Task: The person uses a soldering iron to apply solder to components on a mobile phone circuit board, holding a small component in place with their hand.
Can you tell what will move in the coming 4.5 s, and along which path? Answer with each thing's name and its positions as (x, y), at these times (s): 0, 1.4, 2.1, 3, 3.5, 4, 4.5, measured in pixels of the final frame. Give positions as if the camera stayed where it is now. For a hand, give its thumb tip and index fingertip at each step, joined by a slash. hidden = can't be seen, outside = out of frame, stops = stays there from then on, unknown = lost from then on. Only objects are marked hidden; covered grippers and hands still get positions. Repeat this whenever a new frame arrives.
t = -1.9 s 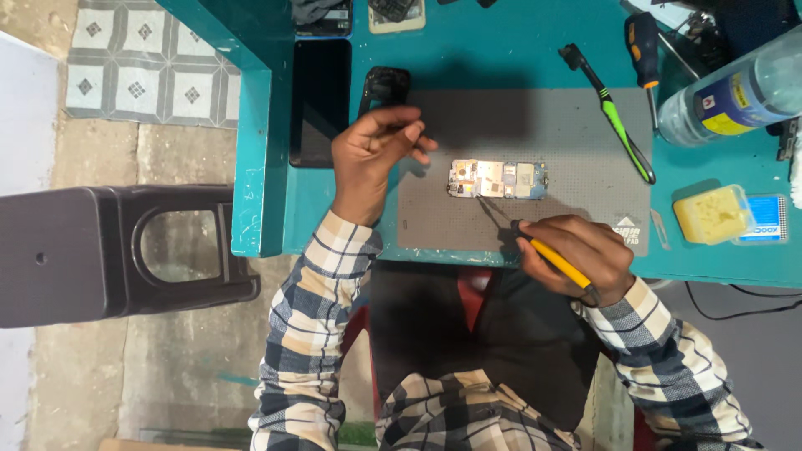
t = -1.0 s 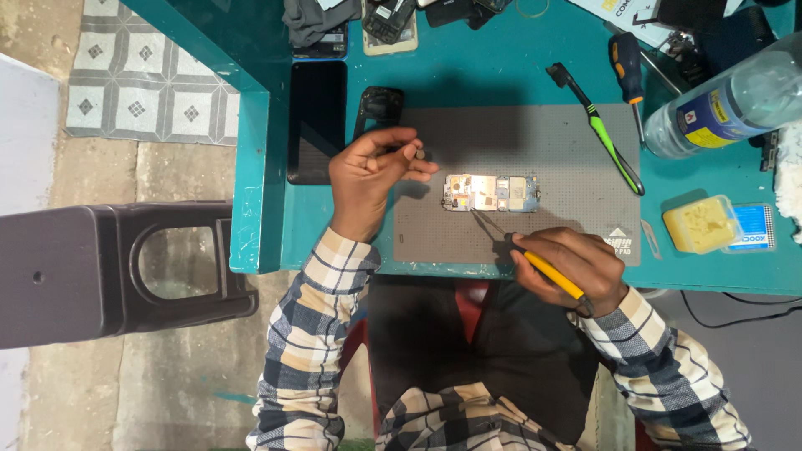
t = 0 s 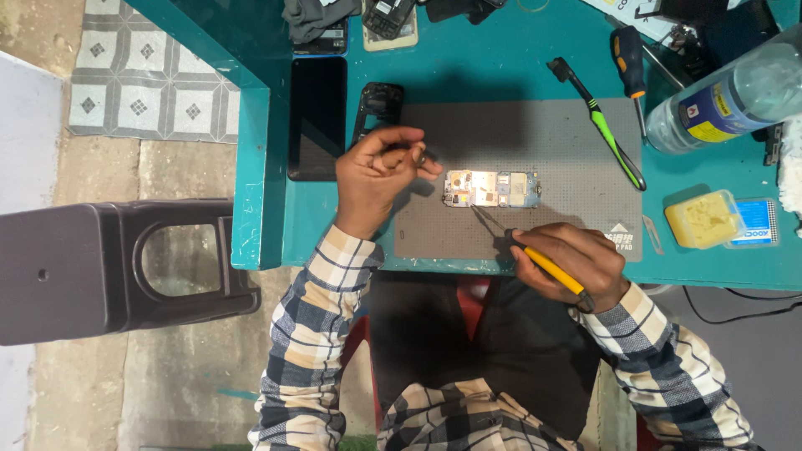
left hand: (419, 153)/(420, 133) (426, 169)/(438, 155) (430, 163)/(429, 138) (430, 167)/(433, 146) (422, 156)/(426, 144) (433, 192)/(439, 175) (429, 184)/(428, 172)

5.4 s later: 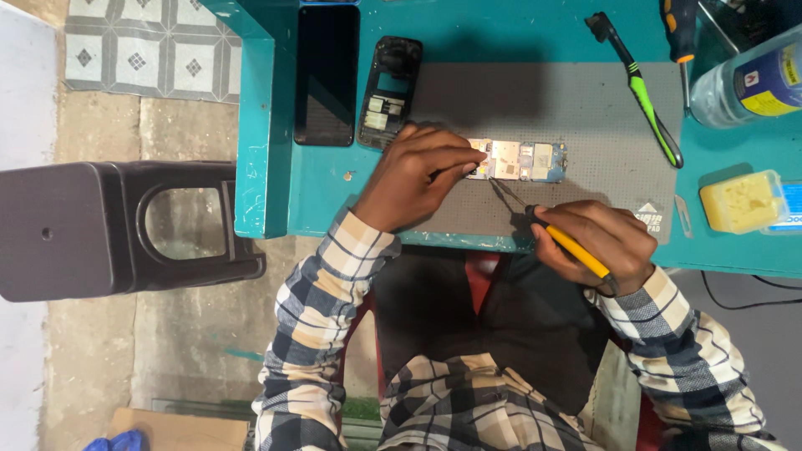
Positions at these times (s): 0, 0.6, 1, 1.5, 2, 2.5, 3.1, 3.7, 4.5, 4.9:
left hand: (471, 171)/(481, 159) (481, 165)/(485, 164) (480, 173)/(481, 159) (480, 178)/(472, 170) (473, 184)/(463, 177) (477, 180)/(475, 194) stops

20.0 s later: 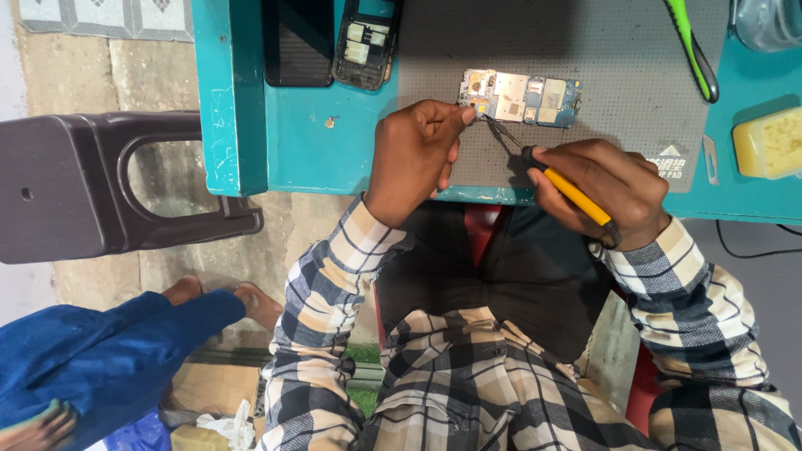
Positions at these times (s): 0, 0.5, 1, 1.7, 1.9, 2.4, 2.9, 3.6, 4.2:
yellow-handled soldering iron: (555, 178) (556, 178) (556, 177) (565, 167) stops
left hand: (473, 115)/(469, 123) (472, 116)/(469, 122) (472, 115)/(470, 124) (475, 121)/(474, 108) (478, 130)/(479, 109) (469, 128)/(476, 115) (471, 135)/(466, 114) (468, 125)/(470, 100) (465, 125)/(461, 99)
right hand: (534, 170)/(542, 150) (535, 170)/(545, 151) (536, 171)/(544, 151) (549, 159)/(559, 140) stops

